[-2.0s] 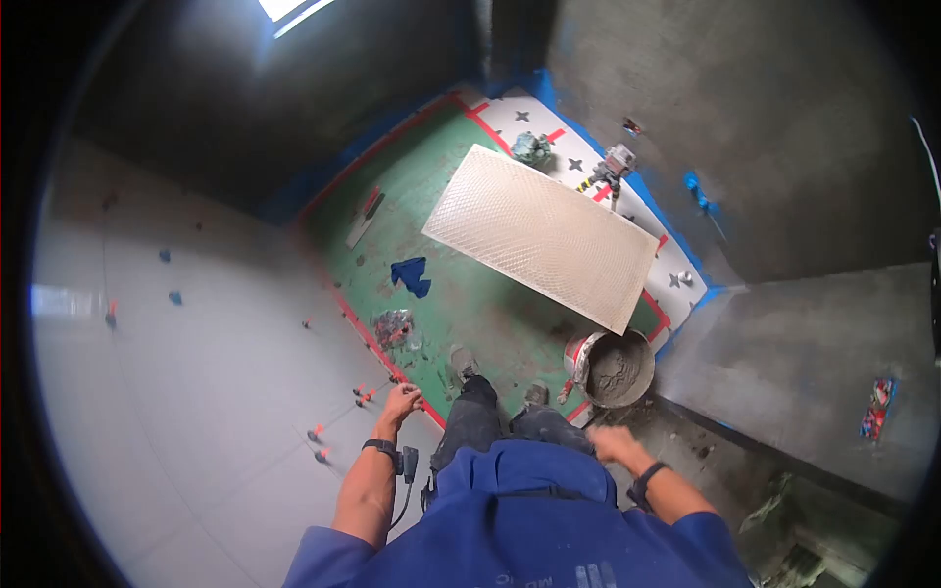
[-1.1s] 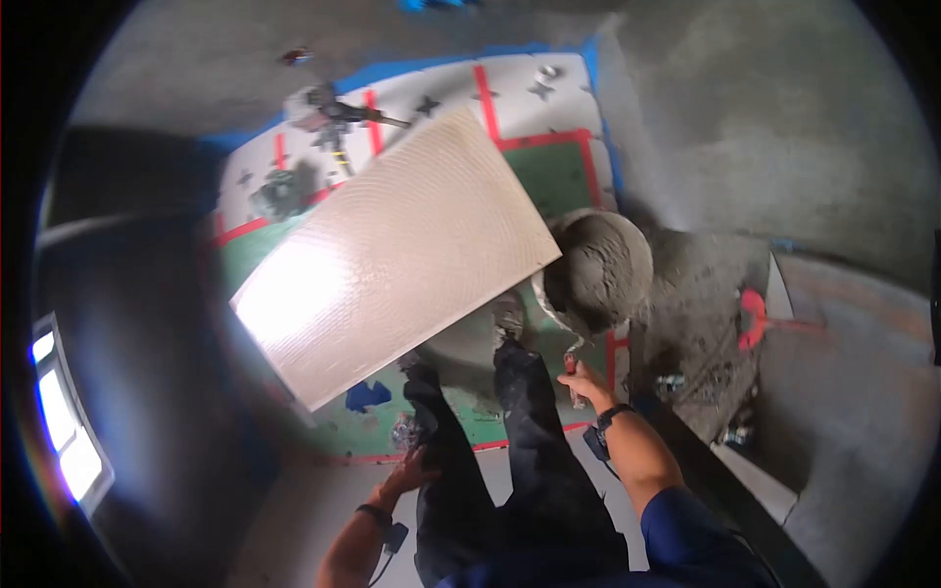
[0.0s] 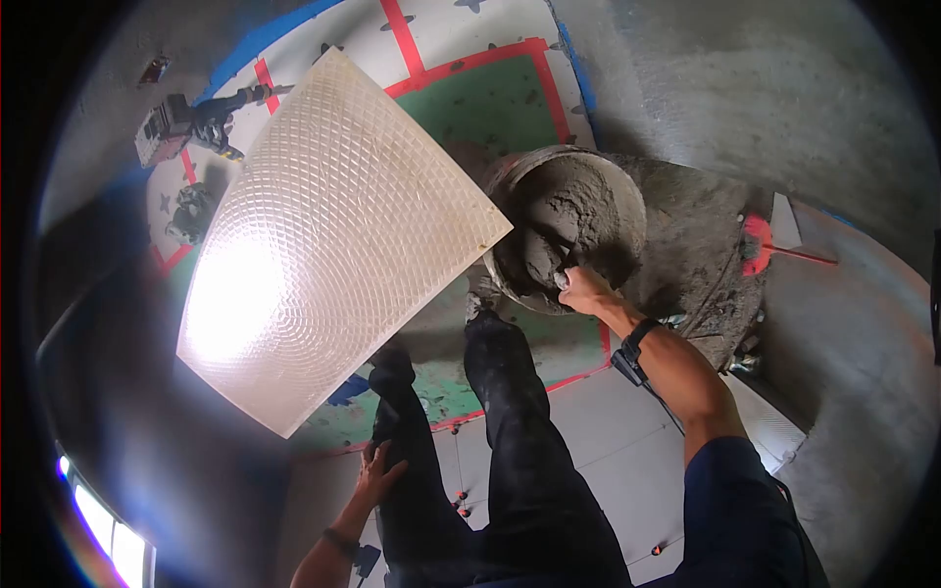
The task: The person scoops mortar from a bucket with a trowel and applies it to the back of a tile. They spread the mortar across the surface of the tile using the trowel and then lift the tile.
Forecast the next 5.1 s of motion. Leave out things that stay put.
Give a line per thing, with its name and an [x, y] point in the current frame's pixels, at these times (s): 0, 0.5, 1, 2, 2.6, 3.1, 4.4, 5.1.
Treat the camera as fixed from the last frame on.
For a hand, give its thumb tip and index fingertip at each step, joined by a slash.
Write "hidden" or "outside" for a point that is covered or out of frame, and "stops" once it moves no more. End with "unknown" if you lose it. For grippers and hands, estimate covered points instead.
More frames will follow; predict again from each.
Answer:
mortar trowel with red handle: [550, 265] [608, 261] [318, 394] [591, 346] [682, 346] [680, 325] [614, 359] [622, 401]
left hand: [406, 468]/[387, 441] [426, 476]/[405, 451] [381, 443]/[375, 426] [423, 433]/[421, 418] [444, 426]/[437, 410] [418, 445]/[417, 434] [400, 350]/[412, 341] [384, 312]/[402, 302]
right hand: [566, 292]/[570, 286] [583, 312]/[593, 314] [421, 388]/[430, 373] [597, 350]/[601, 344] [633, 344]/[627, 348] [641, 262]/[648, 269] [614, 312]/[617, 297] [614, 301]/[618, 286]

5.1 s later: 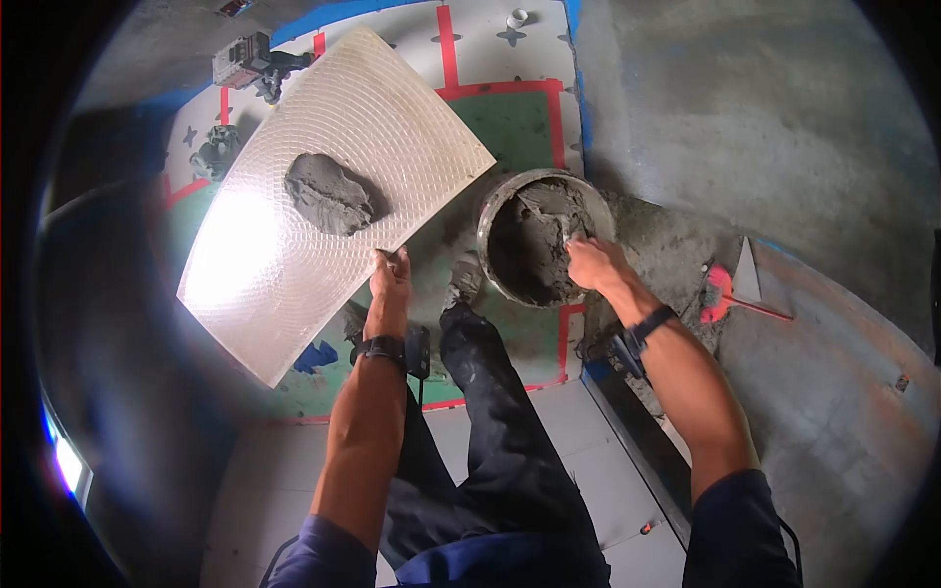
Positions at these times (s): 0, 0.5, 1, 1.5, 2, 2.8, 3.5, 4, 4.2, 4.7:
mortar trowel with red handle: [563, 228] [560, 257] [540, 268] [551, 263] [584, 263] [563, 267] [546, 282] [542, 275] [535, 273] [575, 257]
left hand: [373, 252]/[389, 250] [382, 405]/[375, 387] [405, 448]/[402, 427] [415, 428]/[411, 421] [420, 424]/[418, 421] [413, 419]/[410, 416] [418, 412]/[414, 410] [395, 411]/[393, 409] [397, 406]/[394, 404] [406, 410]/[403, 407]
right hand: [570, 263]/[575, 255] [587, 295]/[583, 280] [567, 295]/[566, 282] [575, 289]/[574, 273] [609, 305]/[608, 286] [591, 288]/[587, 279] [561, 319]/[566, 312] [545, 300]/[549, 297] [529, 295]/[535, 291] [564, 299]/[570, 295]

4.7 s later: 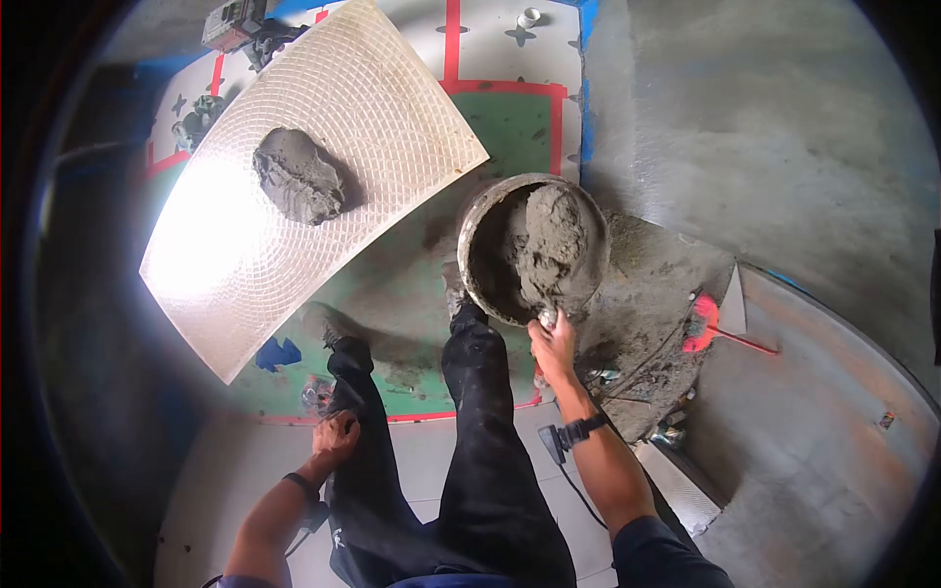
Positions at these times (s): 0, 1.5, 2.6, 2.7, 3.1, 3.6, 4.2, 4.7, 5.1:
mortar trowel with red handle: [550, 276] [518, 269] [296, 234] [287, 228] [583, 270] [518, 273] [389, 303] [401, 268] [546, 300]
left hand: [356, 425]/[353, 421] [349, 424]/[347, 421] [334, 435]/[334, 431] [331, 437]/[332, 432] [335, 436]/[334, 431] [359, 432]/[356, 430] [293, 417]/[294, 411] [237, 403]/[241, 397] [314, 424]/[317, 418]
right hand: [534, 322]/[541, 318] [523, 299]/[531, 290] [314, 314]/[327, 293] [315, 304]/[322, 285] [602, 324]/[611, 304] [513, 303]/[521, 297] [389, 397]/[409, 375] [404, 368]/[422, 351] [572, 327]/[580, 316]

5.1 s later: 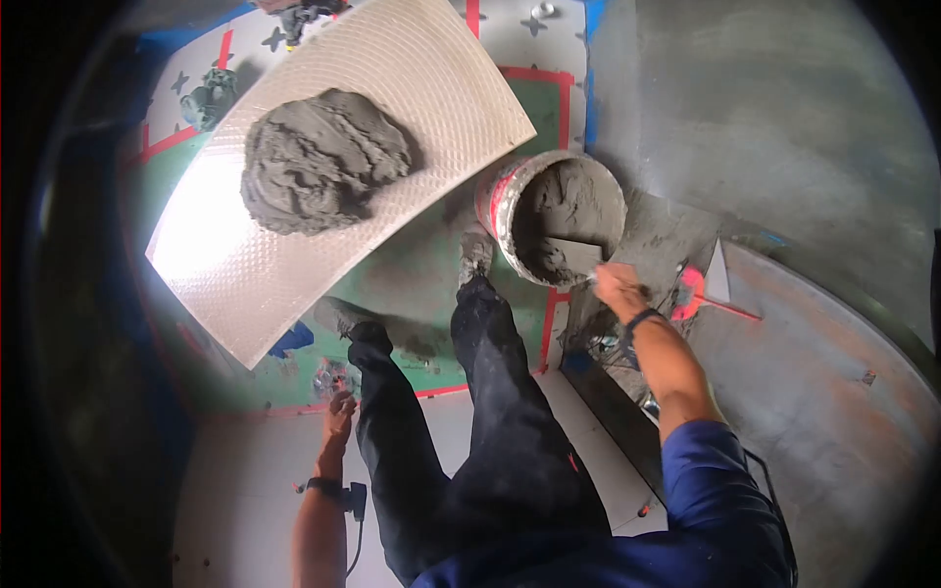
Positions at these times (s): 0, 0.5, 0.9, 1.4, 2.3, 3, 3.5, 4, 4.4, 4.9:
mortar trowel with red handle: [576, 260] [572, 266] [421, 243] [295, 218] [258, 340] [267, 350] [287, 317] [255, 266] [257, 233] [244, 288]
left hand: [351, 399]/[352, 393] [424, 344]/[419, 335] [281, 377]/[275, 369] [224, 356]/[234, 351] [207, 364]/[228, 349] [208, 361]/[230, 348] [208, 363]/[230, 343] [212, 362]/[233, 343] [207, 364]/[226, 347] [212, 364]/[234, 347]
right hand: [601, 283]/[607, 273] [594, 307]/[598, 301] [461, 331]/[472, 312] [313, 221]/[322, 248] [277, 355]/[290, 352] [293, 360]/[305, 362] [306, 342]/[310, 352] [280, 303]/[292, 291] [273, 252]/[280, 266] [263, 299]/[260, 276]

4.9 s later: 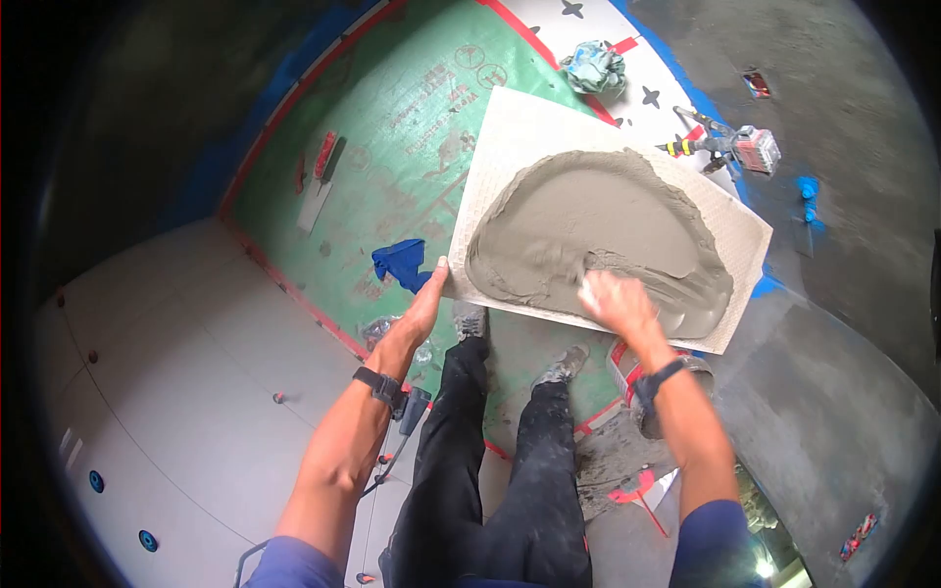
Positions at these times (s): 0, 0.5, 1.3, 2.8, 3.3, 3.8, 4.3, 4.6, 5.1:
mortar trowel with red handle: [562, 265] [634, 217] [693, 260] [642, 231] [756, 270] [724, 317] [525, 299] [699, 340] [717, 358]
left hand: [441, 262]/[450, 264] [442, 262]/[448, 264] [447, 261]/[452, 267] [481, 266]/[478, 264] [477, 327]/[462, 316] [452, 400]/[433, 385] [421, 435]/[408, 420] unknown
right hand: [578, 298]/[593, 282] [622, 256]/[626, 263] [680, 281]/[671, 289] [649, 269]/[650, 269] [748, 296]/[741, 299] [719, 342]/[708, 345] [542, 342]/[548, 335] [682, 364]/[681, 370] [704, 389]/[706, 389]

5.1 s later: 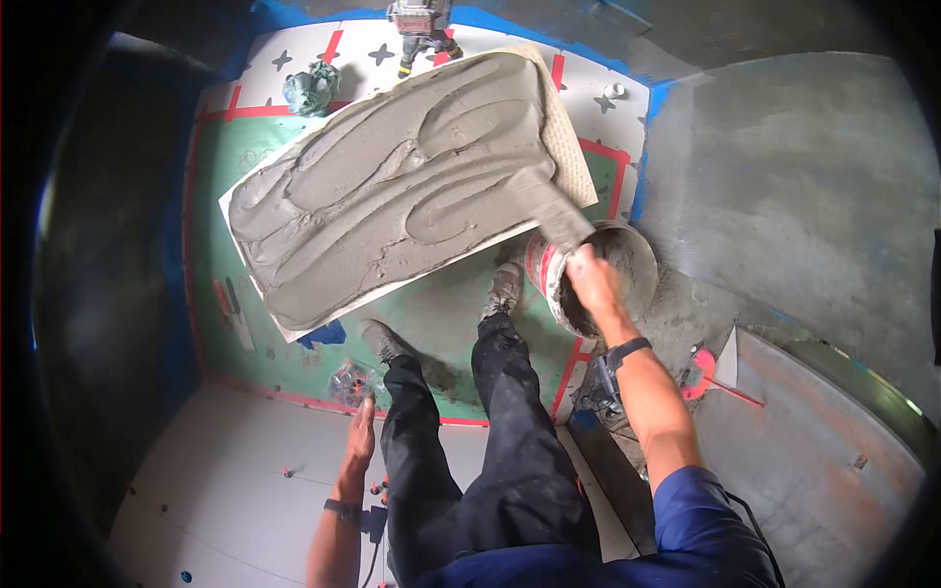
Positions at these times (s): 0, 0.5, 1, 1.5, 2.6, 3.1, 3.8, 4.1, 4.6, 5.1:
mortar trowel with red handle: [556, 216] [569, 224] [581, 161] [525, 256] [391, 325] [324, 361] [267, 372] [308, 316] [328, 253] [252, 256]
left hand: [366, 402]/[371, 395] [405, 384]/[405, 384] [449, 354]/[442, 355] [464, 431]/[449, 418] [434, 433]/[425, 418] [401, 440]/[396, 426] [371, 444]/[369, 429] [373, 442]/[372, 427] [349, 425]/[352, 418] [262, 389]/[270, 384]
right hand: [563, 260]/[576, 257] [573, 266]/[580, 267] [614, 186]/[614, 188] [562, 281]/[566, 278] [425, 336]/[437, 329] [353, 369]/[363, 360] [281, 374]/[295, 364] [322, 326]/[323, 312] [343, 265]/[354, 252] [263, 264]/[271, 273]

